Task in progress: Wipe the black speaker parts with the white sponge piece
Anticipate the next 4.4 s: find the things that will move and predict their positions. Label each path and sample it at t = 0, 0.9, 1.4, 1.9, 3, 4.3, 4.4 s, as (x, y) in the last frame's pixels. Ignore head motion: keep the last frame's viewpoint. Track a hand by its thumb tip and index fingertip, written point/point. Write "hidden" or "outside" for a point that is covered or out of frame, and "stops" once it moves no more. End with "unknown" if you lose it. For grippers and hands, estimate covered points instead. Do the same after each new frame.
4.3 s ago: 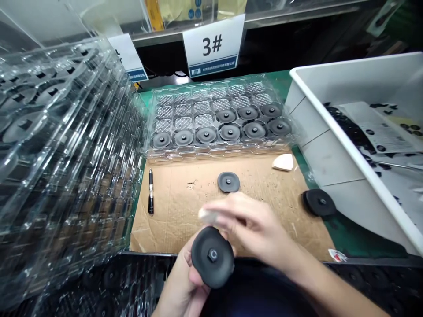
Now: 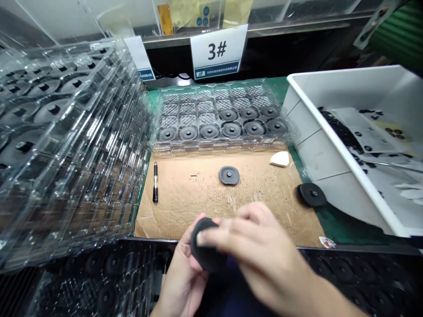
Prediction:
white sponge wedge: (205, 239) (207, 258) (230, 237) (195, 232) (205, 208) stops
black oval speaker part: hidden (195, 236) (214, 245) (218, 261) (207, 252) (248, 255) (251, 255)
right hand: (233, 248)/(208, 246) (202, 246)/(186, 251) (237, 234)/(219, 231) (218, 226)/(200, 227) (220, 241)/(212, 232) (269, 264)/(259, 252) (266, 265)/(257, 253)

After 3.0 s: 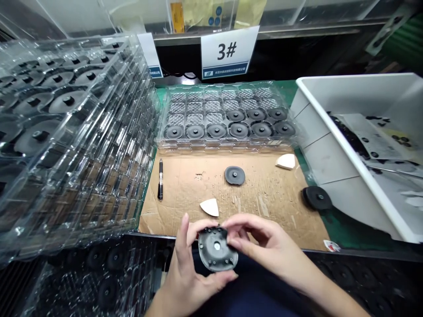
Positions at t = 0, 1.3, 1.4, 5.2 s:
black oval speaker part: (217, 248) (259, 253) (261, 253) hidden
left hand: (227, 265)/(184, 216) (270, 295)/(229, 209) (276, 296)/(233, 208) unknown
right hand: (230, 238)/(221, 229) (280, 263)/(270, 250) (277, 263)/(267, 251) (281, 291)/(253, 231)

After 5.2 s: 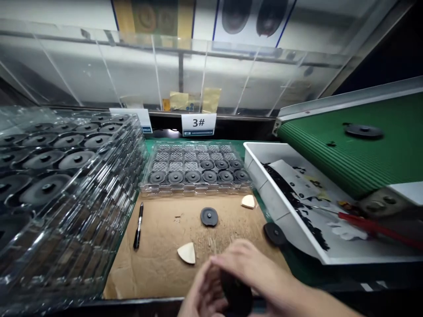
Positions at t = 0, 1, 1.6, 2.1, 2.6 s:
white sponge wedge: (187, 254) (173, 260) (163, 298) (180, 256) (186, 240)
black oval speaker part: (236, 291) (136, 273) (161, 282) (172, 280) (184, 277)
right hand: outside/(210, 259) (170, 260)/(165, 257) (172, 290)/(153, 291) (186, 264)/(174, 268) (193, 246)/(181, 242)

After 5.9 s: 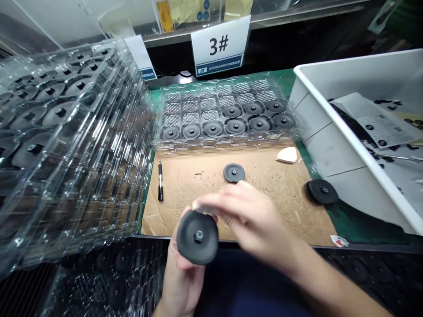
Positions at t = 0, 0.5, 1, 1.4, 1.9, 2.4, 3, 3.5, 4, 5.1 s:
white sponge wedge: (203, 208) (190, 224) (226, 273) (234, 205) (218, 260) (233, 248) (204, 251) (240, 257) (211, 255) (188, 211)
black oval speaker part: hidden (197, 241) (211, 250) (212, 264) (214, 252) (215, 242) (216, 239) (219, 249) (224, 289) (188, 240)
right hand: (215, 216)/(199, 213) (213, 227)/(196, 211) (238, 266)/(212, 263) (238, 213)/(221, 206) (254, 254)/(225, 240) (238, 255)/(217, 238) (241, 259)/(217, 240) (252, 260)/(226, 253) (212, 249)/(200, 260) (197, 219)/(184, 220)

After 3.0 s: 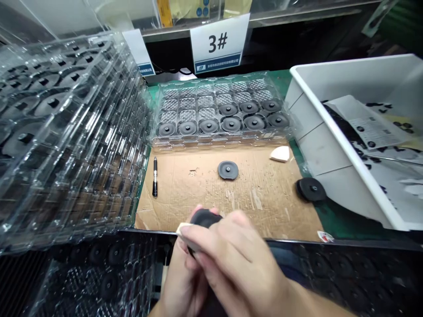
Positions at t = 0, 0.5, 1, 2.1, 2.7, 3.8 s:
white sponge wedge: (187, 235) (225, 245) (199, 245) (184, 202) (167, 244) (206, 203)
black oval speaker part: (205, 229) (207, 239) (211, 276) (182, 230) hidden (226, 232)
left hand: (192, 241)/(195, 210) (193, 254)/(199, 211) (197, 239)/(226, 241) (168, 238)/(177, 213) unknown
right hand: (224, 244)/(202, 227) (236, 247)/(212, 241) (200, 237)/(187, 247) (187, 210)/(176, 212) (186, 250)/(165, 243) (247, 235)/(229, 219)

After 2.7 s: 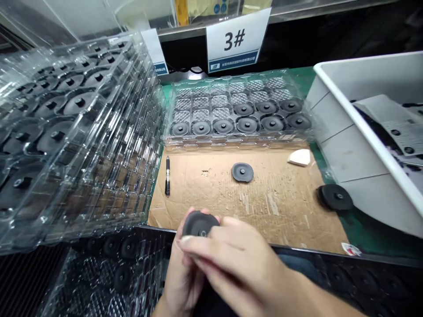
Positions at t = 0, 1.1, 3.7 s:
white sponge wedge: (188, 246) (221, 205) (221, 205)
black oval speaker part: hidden (248, 238) (223, 108)
right hand: (210, 255)/(188, 245) (267, 241)/(249, 224) (336, 159)/(307, 146)

